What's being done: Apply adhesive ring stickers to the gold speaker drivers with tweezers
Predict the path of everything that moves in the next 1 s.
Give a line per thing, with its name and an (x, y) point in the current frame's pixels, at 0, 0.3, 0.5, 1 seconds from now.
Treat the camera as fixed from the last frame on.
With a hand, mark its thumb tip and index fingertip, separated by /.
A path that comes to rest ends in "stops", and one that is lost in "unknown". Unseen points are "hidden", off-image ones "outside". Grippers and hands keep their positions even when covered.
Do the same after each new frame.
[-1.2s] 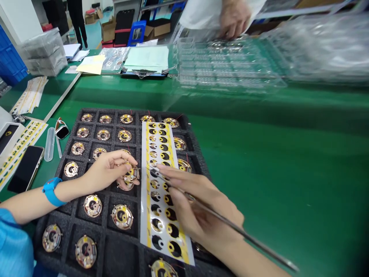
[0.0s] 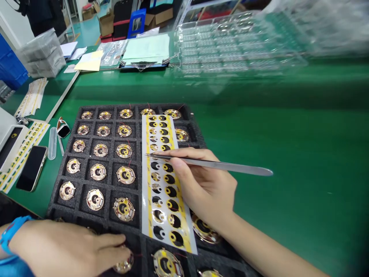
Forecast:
metal tweezers: (210, 164) (216, 159) (232, 144) (230, 143)
gold speaker driver: (123, 261) (122, 249) stops
gold speaker driver: (90, 242) (90, 243) (90, 242) (120, 172)
left hand: outside/(133, 257) (82, 250)/(82, 240) (80, 245)/(83, 237) (118, 172)/(122, 169)
right hand: (171, 158)/(165, 155) (176, 154)/(170, 152) (187, 141)/(184, 141) (188, 139)/(184, 138)

